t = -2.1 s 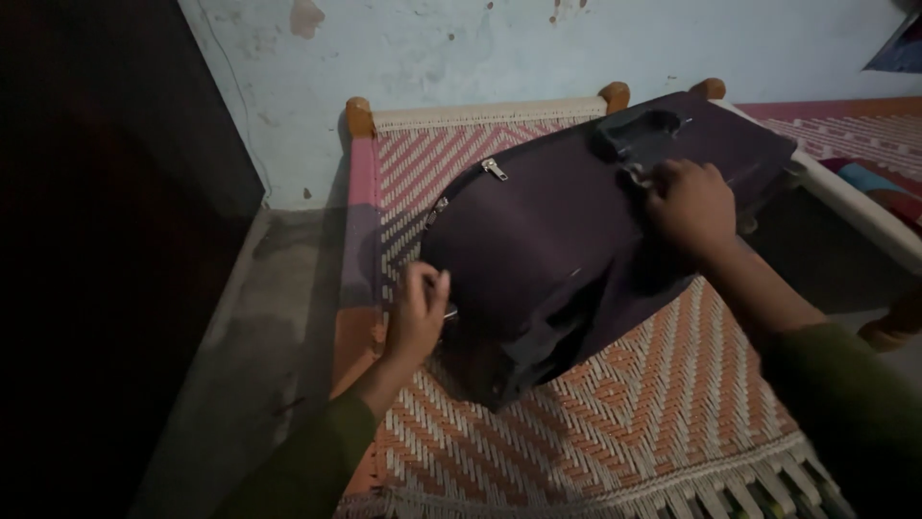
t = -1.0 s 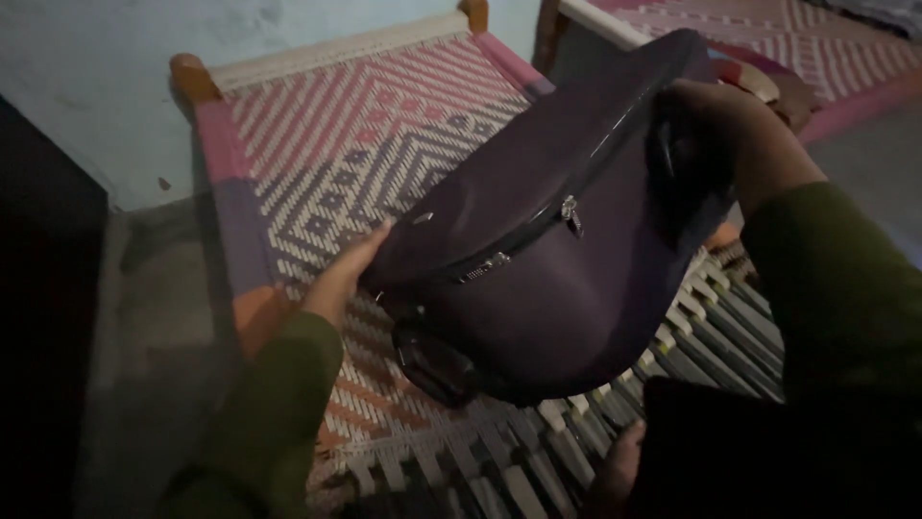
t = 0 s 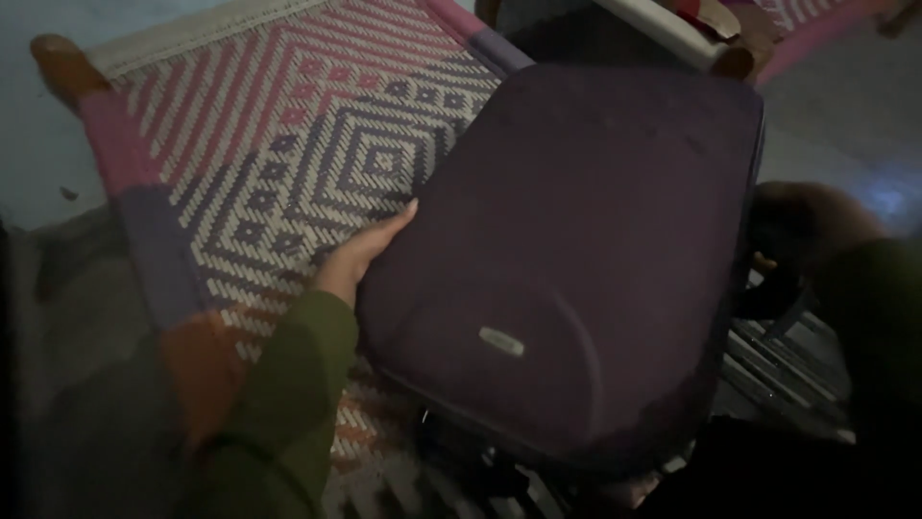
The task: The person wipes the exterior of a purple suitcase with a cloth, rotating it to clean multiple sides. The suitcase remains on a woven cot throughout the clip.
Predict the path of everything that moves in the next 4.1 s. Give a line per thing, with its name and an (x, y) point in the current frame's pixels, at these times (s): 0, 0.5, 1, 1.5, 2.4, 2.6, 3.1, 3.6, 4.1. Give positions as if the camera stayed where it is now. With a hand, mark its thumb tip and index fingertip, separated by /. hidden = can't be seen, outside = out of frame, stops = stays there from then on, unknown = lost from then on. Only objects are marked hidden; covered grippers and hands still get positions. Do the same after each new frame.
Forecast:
purple suitcase: (562, 274) (567, 267) (440, 212) (454, 198) (474, 202) (474, 199) (446, 181) (404, 177) (446, 190)
dark grey cloth: (775, 242) (793, 203) (525, 25) (533, 149) (672, 264) (674, 261) (622, 90) (543, 92) (581, 236)
left hand: (411, 203)/(405, 227) (419, 191)/(419, 220) (238, 278)/(251, 285) (313, 202)/(288, 226) (330, 63)/(267, 47) (326, 71)/(272, 55) (214, 155)/(184, 160) (219, 184)/(162, 204) (265, 228)/(207, 213)
right hand: (759, 228)/(738, 216) (798, 139)/(773, 142) outside (521, 122)/(537, 115) (665, 225)/(663, 263) (664, 217)/(664, 252) (634, 103)/(625, 66) (554, 62)/(571, 40) (587, 231)/(628, 232)

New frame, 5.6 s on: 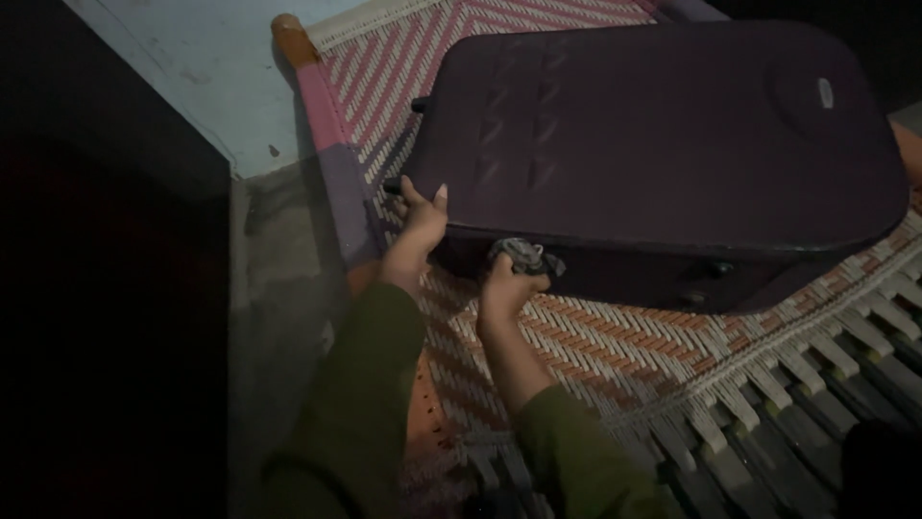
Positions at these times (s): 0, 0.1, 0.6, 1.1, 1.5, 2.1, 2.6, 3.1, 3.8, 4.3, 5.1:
purple suitcase: (651, 161) (643, 160) (649, 156) (651, 159) (648, 159) (642, 158) (633, 156) (610, 162) (609, 159) (579, 162) (587, 163)
dark grey cloth: (526, 258) (520, 258) (515, 251) (502, 274) (511, 290) (474, 266) (492, 269) (692, 279) (687, 301) (721, 322) (638, 313)
left hand: (443, 188)/(400, 178) (439, 185)/(394, 177) (438, 183)/(396, 172) (440, 190)/(398, 179) (436, 186)/(394, 173) (432, 189)/(387, 173) (430, 192)/(390, 176) (425, 194)/(387, 180) (419, 198)/(380, 183) (398, 196)/(359, 180) (406, 197)/(368, 181)
right hand: (503, 258)/(536, 272) (512, 250)/(505, 251) (484, 237)/(512, 252) (479, 267)/(474, 270) (489, 283)/(482, 283) (454, 250)/(443, 253) (489, 274)/(482, 270) (699, 288)/(692, 279) (652, 288)/(641, 291) (684, 319)/(676, 325) (678, 328)/(708, 349)

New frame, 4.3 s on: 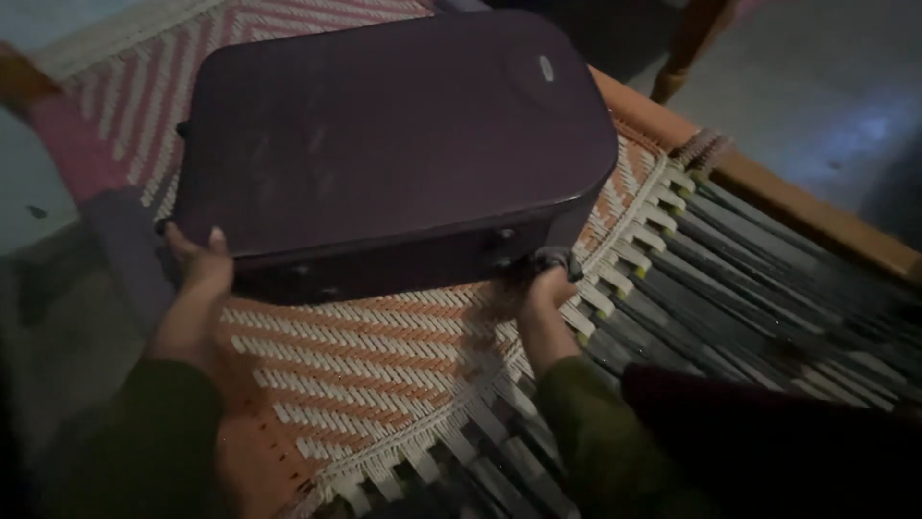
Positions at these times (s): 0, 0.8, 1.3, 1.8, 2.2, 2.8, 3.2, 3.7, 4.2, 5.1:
purple suitcase: (396, 156) (403, 155) (404, 161) (395, 160) (390, 162) (414, 156) (429, 157) (431, 162) (442, 157) (473, 142)
dark grey cloth: (552, 264) (482, 276) (624, 217) (689, 124) (659, 171) (644, 147) stops
left hand: (215, 231)/(161, 224) (225, 229)/(173, 223) (235, 224)/(183, 218) (229, 222)/(182, 221) (224, 223)/(179, 225) (287, 228)/(226, 262) (307, 227)/(254, 267) (358, 213)/(384, 250) (365, 232)/(398, 259) (320, 20)/(296, 22)
right hand: (524, 270)/(522, 277) (515, 279)/(544, 288) (610, 215)/(644, 226) (667, 148)/(687, 132) (687, 141)/(719, 99) (524, 29)/(526, 32) (468, 35)/(485, 43) (427, 33)/(441, 25) (432, 5)/(456, 0) (600, 122)/(603, 101)

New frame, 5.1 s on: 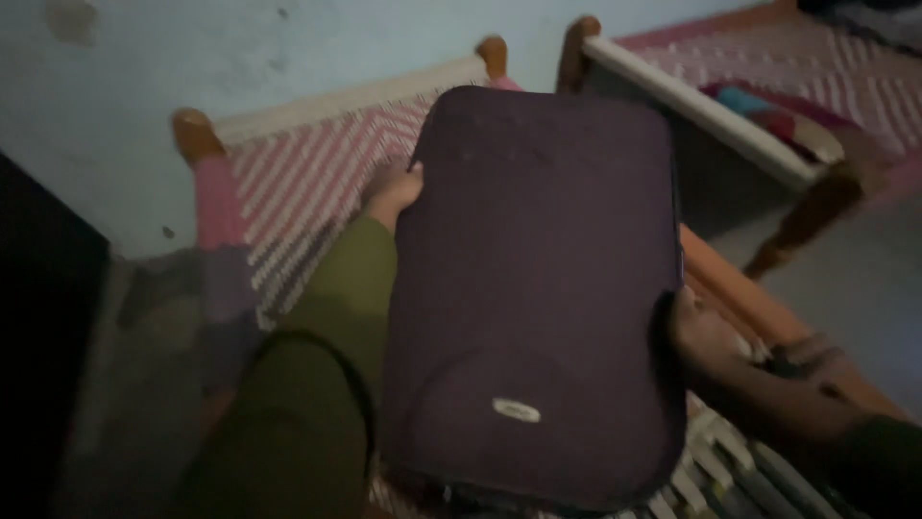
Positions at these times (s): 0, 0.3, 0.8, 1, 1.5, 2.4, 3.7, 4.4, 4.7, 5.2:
purple suitcase: (536, 296) (525, 305) (513, 306) (529, 315) (531, 315) (527, 313) (530, 310) (529, 311) (526, 317) (525, 319)
left hand: (419, 164)/(398, 158) (456, 187)/(425, 189) (372, 262)/(338, 266) (378, 336)/(341, 351) (372, 352)/(342, 359) (318, 218)/(307, 226) (353, 404)/(337, 376) (343, 401)/(336, 415) (320, 415)/(315, 419) (325, 411)/(316, 408)
right hand: (679, 305)/(686, 285) (670, 256)/(666, 284) (609, 207)/(639, 205) (606, 194)/(632, 188) (595, 149)/(618, 151) (694, 181)/(728, 213) (408, 425)/(430, 425) (387, 421)/(413, 452) (409, 439)/(425, 451) (509, 446)/(516, 439)

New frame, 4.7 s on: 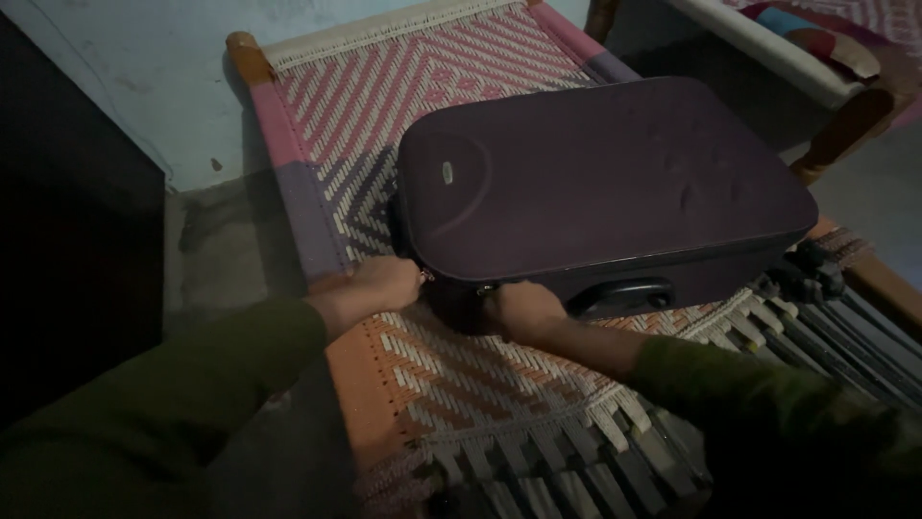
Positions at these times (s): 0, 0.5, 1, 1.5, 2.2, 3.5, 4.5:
purple suitcase: (598, 202) (597, 203) (591, 208) (580, 209) (551, 209) (571, 212) (561, 200)
left hand: (408, 293)/(402, 298) (412, 290)/(402, 289) (560, 273)/(561, 244) (586, 290)/(605, 259) (654, 270)/(675, 237) (652, 147)/(637, 121) (633, 164)/(626, 137)
right hand: (491, 310)/(503, 322) (582, 312)/(585, 310) (620, 287)/(646, 302) (714, 267)/(713, 265) (789, 259)/(809, 278) (745, 138)/(754, 144) (693, 83)/(696, 86)

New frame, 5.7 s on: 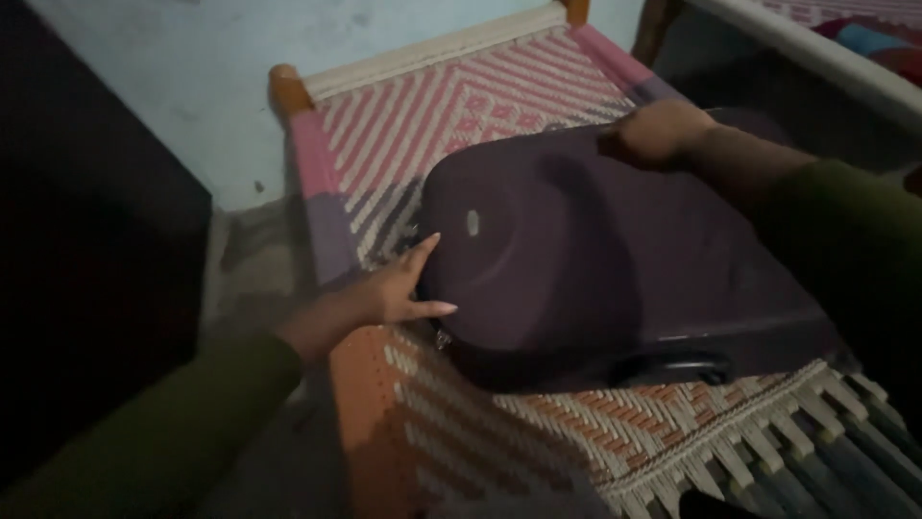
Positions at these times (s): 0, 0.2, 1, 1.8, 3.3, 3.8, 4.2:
purple suitcase: (627, 257) (612, 257) (618, 253) (618, 260) (614, 266) (613, 281) (620, 263)
left hand: (451, 308)/(432, 235) (439, 339)/(419, 257) (433, 333)/(411, 297) (429, 339)/(422, 335) (385, 264)/(379, 259) (390, 240)/(388, 235) (405, 193)/(409, 192)
right hand: (614, 151)/(617, 149) (558, 165)/(561, 165) (459, 342)/(433, 278) (460, 344)/(438, 281) (425, 318)/(424, 260) (431, 270)/(432, 228) (443, 259)/(440, 225)

